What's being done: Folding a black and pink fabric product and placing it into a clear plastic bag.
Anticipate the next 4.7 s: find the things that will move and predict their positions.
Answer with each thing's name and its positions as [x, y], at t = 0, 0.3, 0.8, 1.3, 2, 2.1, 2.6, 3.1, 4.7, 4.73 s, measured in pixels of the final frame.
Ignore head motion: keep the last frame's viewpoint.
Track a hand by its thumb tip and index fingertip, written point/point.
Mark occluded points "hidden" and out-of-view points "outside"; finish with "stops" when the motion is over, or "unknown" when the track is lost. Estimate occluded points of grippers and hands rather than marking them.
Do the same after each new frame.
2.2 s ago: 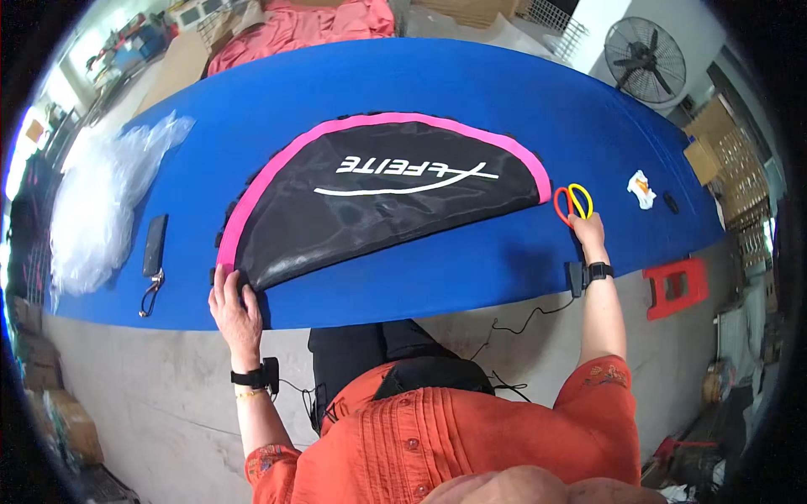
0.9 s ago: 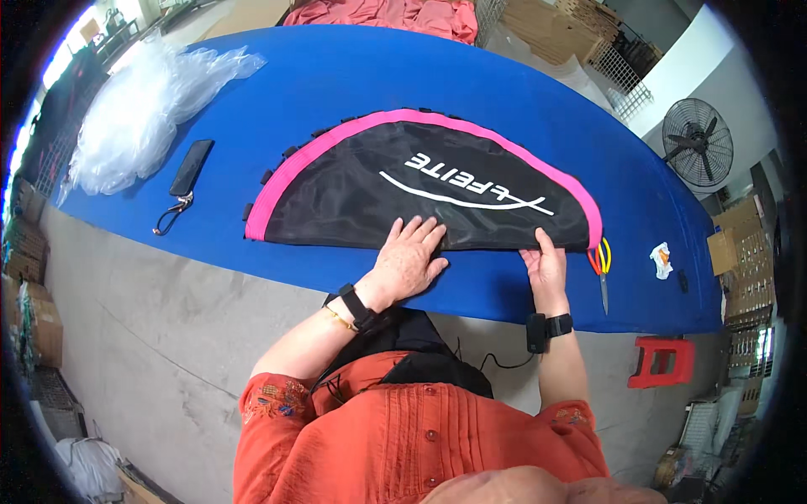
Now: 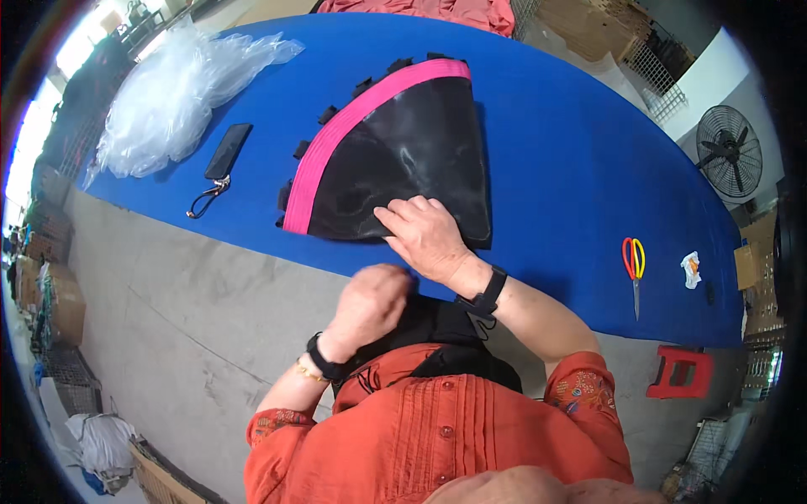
black fabric mat with pink trim: [397, 154] [401, 153] [399, 154] [402, 154] [516, 172] [521, 167] stops
left hand: [402, 290]/[408, 278] [307, 218]/[284, 203] [305, 208]/[296, 212] [297, 199]/[301, 218] [436, 195]/[426, 206] [443, 195]/[432, 207] [255, 139]/[256, 134] [150, 140]/[138, 151] [280, 128]/[286, 121] [295, 143]/[303, 138]
right hand: [392, 240]/[381, 213] [394, 235]/[385, 207] [483, 214]/[498, 191] [474, 219]/[483, 209] [505, 242]/[519, 199] [472, 247]/[475, 200] [460, 250]/[465, 203] [465, 261]/[469, 208] [458, 258]/[464, 207] [458, 257]/[465, 205]

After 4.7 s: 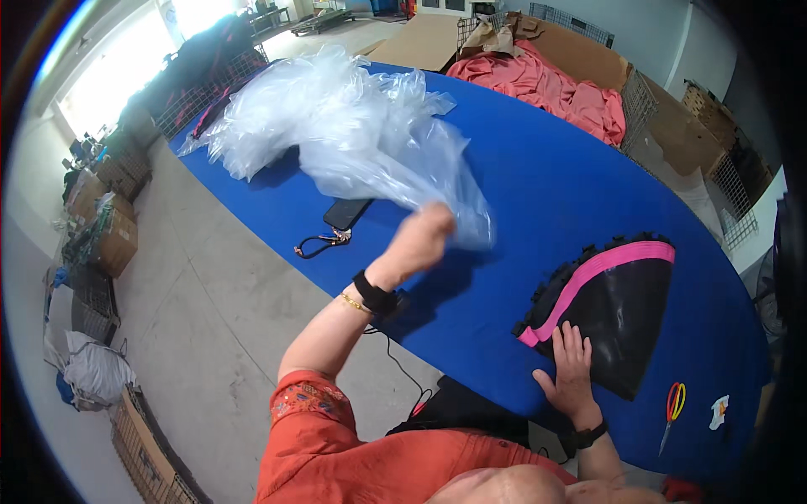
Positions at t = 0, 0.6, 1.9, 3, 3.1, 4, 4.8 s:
black fabric mat with pink trim: [612, 309] [612, 309] [612, 309] [608, 308] [611, 311] [641, 347] [638, 348]
clear plastic bag: [397, 170] [418, 226] [511, 274] [493, 262] [495, 264] [518, 284] [509, 282]
left hand: [430, 230]/[439, 228] [488, 288]/[492, 277] [529, 342]/[543, 324] [519, 336]/[543, 311] [519, 337]/[545, 311] [544, 362]/[580, 335] [549, 363]/[588, 330]
right hand: [536, 374]/[558, 332] [537, 372]/[556, 329] [530, 358]/[552, 317] [629, 362]/[626, 363] [628, 362]/[623, 365] [595, 393]/[612, 376] [579, 363]/[591, 354]

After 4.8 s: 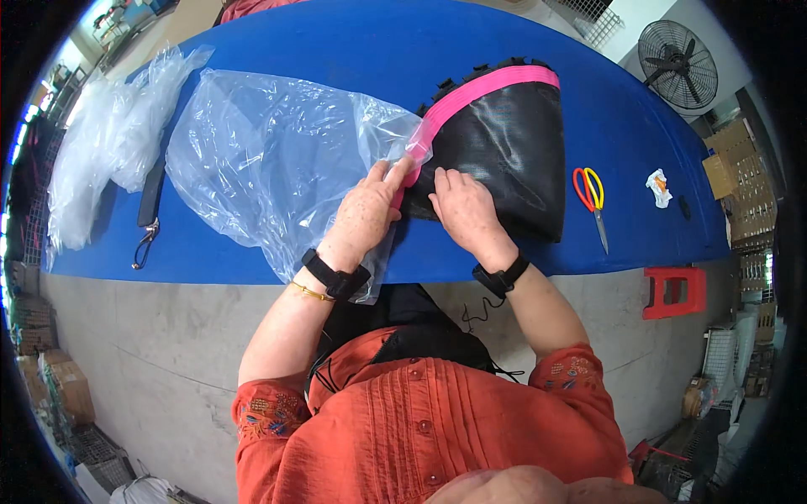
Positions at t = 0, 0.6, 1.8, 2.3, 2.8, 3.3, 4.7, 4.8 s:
clear plastic bag: [288, 164] [279, 164] [260, 188] [290, 171] [279, 190] [272, 192] [287, 197] [286, 197]
left hand: [393, 215]/[408, 158] [392, 214]/[406, 162] [180, 175]/[156, 179] [257, 164]/[262, 120] [209, 216]/[215, 210] [158, 164]/[179, 184] [202, 157]/[208, 188] [203, 164]/[202, 179]
right hand: [435, 197]/[441, 182] [422, 215]/[430, 206] [429, 218]/[436, 188] stops

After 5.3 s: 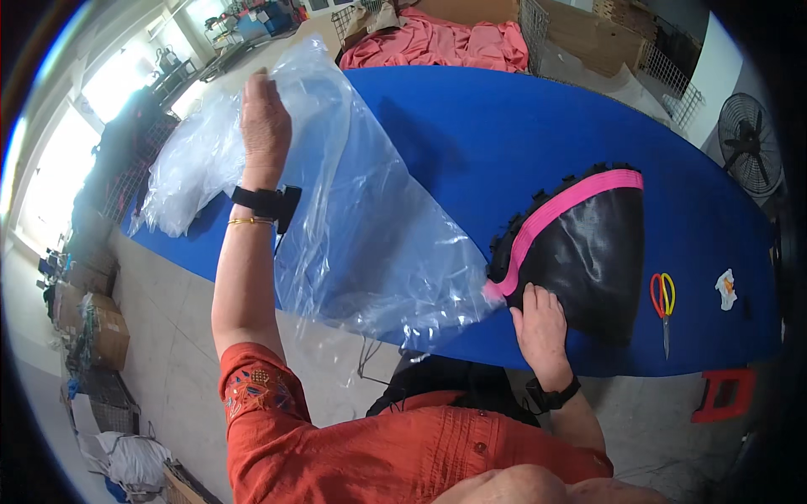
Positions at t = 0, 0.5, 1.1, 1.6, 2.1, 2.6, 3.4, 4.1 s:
black fabric mat with pink trim: [580, 246] [580, 245] [587, 239] [592, 237] stops
clear plastic bag: [359, 214] [394, 224] [397, 212] [418, 242] [409, 251] [407, 218] [401, 213] [396, 202]
left hand: [271, 81]/[268, 72] [363, 153]/[361, 133] [463, 272]/[472, 227] [397, 266]/[407, 234] [313, 299]/[319, 307] [311, 213]/[308, 216] [409, 307]/[413, 279] [352, 259]/[351, 255]
right hand: [516, 311]/[529, 285] [516, 309]/[529, 283] [520, 292]/[537, 269] [531, 279]/[546, 262] [540, 276]/[552, 261] stops

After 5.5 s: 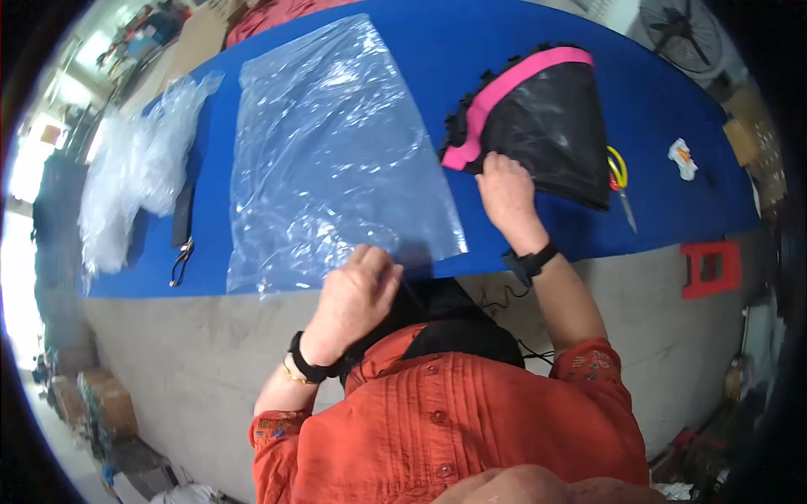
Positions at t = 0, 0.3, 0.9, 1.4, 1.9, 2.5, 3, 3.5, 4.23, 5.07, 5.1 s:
black fabric mat with pink trim: [536, 126] [543, 122] [545, 120] [555, 116] [555, 103] [506, 114] [489, 147] [570, 163] [608, 190] [597, 214] [597, 215]
clear plastic bag: [330, 157] [333, 146] [333, 146] [333, 146] [333, 146] [333, 146] [333, 146] [331, 156] [358, 105] [374, 107] [373, 108]
left hand: [395, 268]/[386, 267] [465, 196]/[475, 174] [466, 161]/[471, 151] [458, 155]/[472, 131] [466, 122]/[460, 116] [447, 146]/[455, 133] [444, 205]/[453, 193] [413, 251]/[409, 225] [467, 104]/[458, 100] [417, 168]/[410, 166] [417, 163]/[409, 161]
right hand: [480, 176]/[492, 157] [490, 178]/[493, 159] [588, 182]/[612, 173] [624, 158]/[616, 160] [680, 147]/[653, 134] [584, 172]/[534, 164] [537, 183]/[527, 183] [608, 198]/[599, 187] [632, 249]/[634, 246] [633, 262]/[634, 242] [633, 263]/[635, 243]

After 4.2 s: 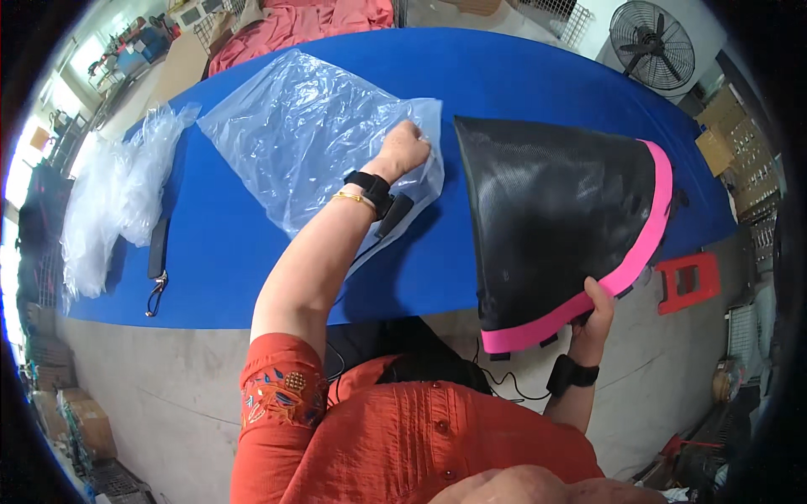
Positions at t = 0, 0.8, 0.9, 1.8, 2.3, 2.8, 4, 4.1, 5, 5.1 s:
black fabric mat with pink trim: [561, 220] [550, 247] [549, 247] [517, 215] [497, 198] [487, 195] [436, 209] stops
left hand: [423, 144]/[415, 139] [372, 209]/[366, 206] [372, 204]/[365, 202] [420, 217]/[406, 220] [382, 258]/[381, 249] [403, 272]/[395, 264] [308, 273]/[304, 271] [300, 272]/[296, 271] stops
right hand: [589, 277]/[590, 274] [589, 289]/[592, 269] [590, 291]/[592, 271] [550, 240]/[550, 226] [549, 213]/[541, 208] [533, 212]/[521, 209] [490, 375]/[477, 367] [519, 420]/[507, 417] outside outside

